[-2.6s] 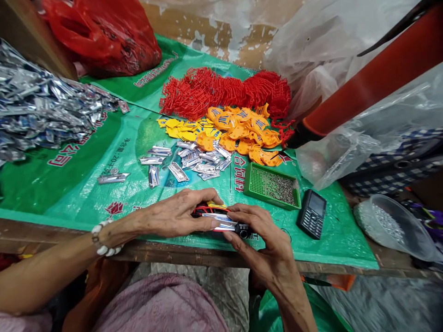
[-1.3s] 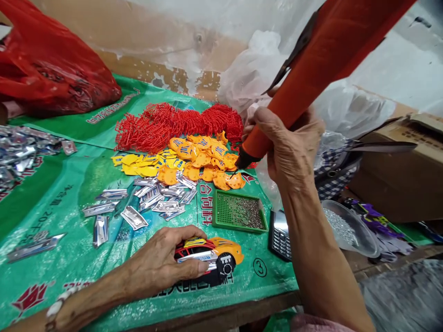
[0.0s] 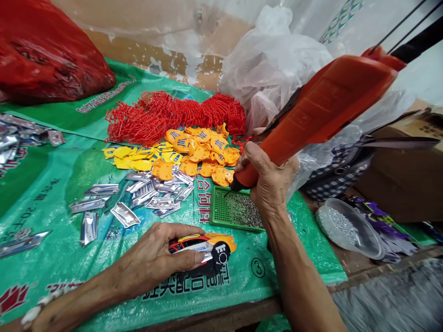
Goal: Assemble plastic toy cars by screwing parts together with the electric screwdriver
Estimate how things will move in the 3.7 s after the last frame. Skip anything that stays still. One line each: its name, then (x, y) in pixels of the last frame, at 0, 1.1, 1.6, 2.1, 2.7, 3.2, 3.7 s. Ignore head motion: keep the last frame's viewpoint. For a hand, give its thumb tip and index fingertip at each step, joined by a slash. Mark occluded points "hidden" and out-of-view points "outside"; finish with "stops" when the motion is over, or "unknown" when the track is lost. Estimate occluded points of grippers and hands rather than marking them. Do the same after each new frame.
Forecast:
left hand: (208, 255)/(213, 243) (209, 254)/(212, 241) (207, 254)/(211, 238) (207, 256)/(210, 239) (202, 250)/(205, 246) stops
right hand: (244, 144)/(258, 126) (240, 144)/(253, 125) (241, 142)/(255, 122) (242, 143)/(253, 134) unknown

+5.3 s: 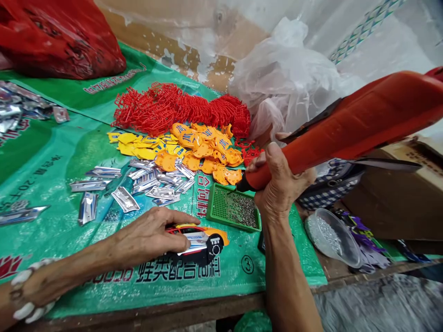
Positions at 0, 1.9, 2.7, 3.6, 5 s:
black, red and yellow toy car: hidden (175, 238) (175, 238) (178, 234) (181, 231)

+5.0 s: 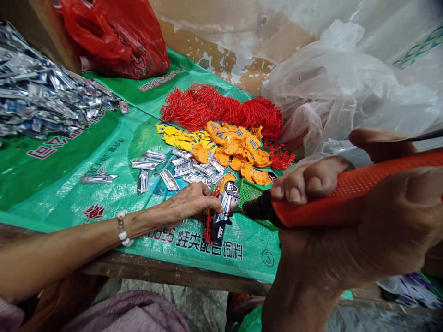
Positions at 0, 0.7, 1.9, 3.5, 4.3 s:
orange electric screwdriver: (377, 189) (387, 198) hidden hidden hidden
black, red and yellow toy car: (220, 210) (214, 210) (200, 184) (192, 184) (192, 184)
left hand: (221, 208)/(209, 204) (216, 208)/(203, 208) (208, 184)/(209, 183) (236, 215)/(226, 214) unknown

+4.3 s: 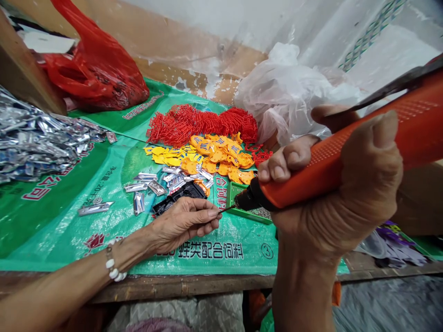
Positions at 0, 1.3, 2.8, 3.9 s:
orange electric screwdriver: (363, 148) (342, 180) (309, 173) (256, 164)
black, red and yellow toy car: (180, 196) (178, 209) (201, 220) (196, 218)

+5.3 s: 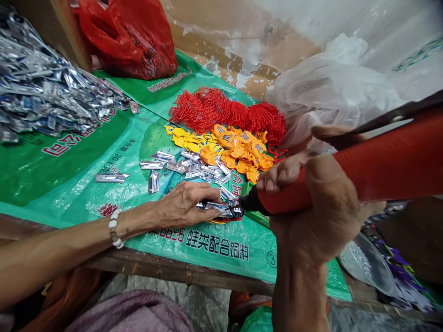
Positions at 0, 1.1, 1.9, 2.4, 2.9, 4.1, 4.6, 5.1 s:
orange electric screwdriver: hidden hidden hidden hidden hidden hidden outside (440, 122)
black, red and yellow toy car: (220, 211) (221, 208) (221, 208) (222, 208) (222, 208) (222, 209) (206, 206) (212, 197)
left hand: (220, 212)/(219, 208) (214, 207)/(221, 200) (216, 209)/(221, 204) (219, 209)/(226, 201) (218, 208)/(227, 200) (220, 211)/(228, 203) (214, 187)/(210, 195) (203, 211)/(220, 184)
right hand: (319, 145)/(302, 152) (352, 142)/(331, 163) (339, 137)/(330, 142) (337, 137)/(323, 150) (346, 135)/(334, 132) (309, 136)/(304, 163) (359, 124)/(365, 122) (307, 155)/(333, 140)

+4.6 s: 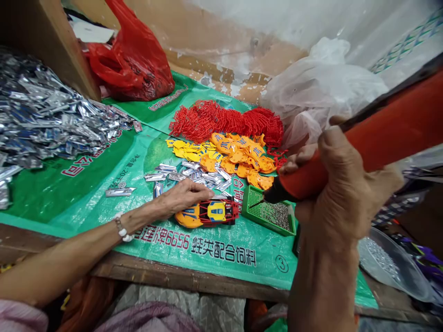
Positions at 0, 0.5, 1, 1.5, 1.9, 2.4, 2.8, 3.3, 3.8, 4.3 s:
orange electric screwdriver: (381, 138) (382, 121) (314, 115) stops
black, red and yellow toy car: (208, 212) (212, 204) (213, 219) (214, 223) (221, 225) (212, 215) (207, 217) (213, 218) stops
silver plastic side panel: hidden hidden hidden hidden hidden (209, 194) (213, 222) (219, 212) (211, 215) (232, 200)
left hand: (213, 193)/(211, 201) (206, 218)/(219, 190) (207, 235)/(216, 214) (209, 244)/(218, 214) (214, 245)/(214, 218) (209, 234)/(216, 211) (207, 235)/(217, 207) (206, 237)/(217, 202) (205, 240)/(220, 188) (204, 238)/(220, 185)
right hand: (321, 128)/(331, 124) (288, 156)/(312, 141) (223, 234)/(226, 210) (221, 199)/(219, 190) (180, 177)/(179, 181) (207, 191)/(205, 185) (218, 220)/(216, 222) (218, 209)/(222, 215) (212, 210)/(212, 215) (235, 197)/(234, 186)

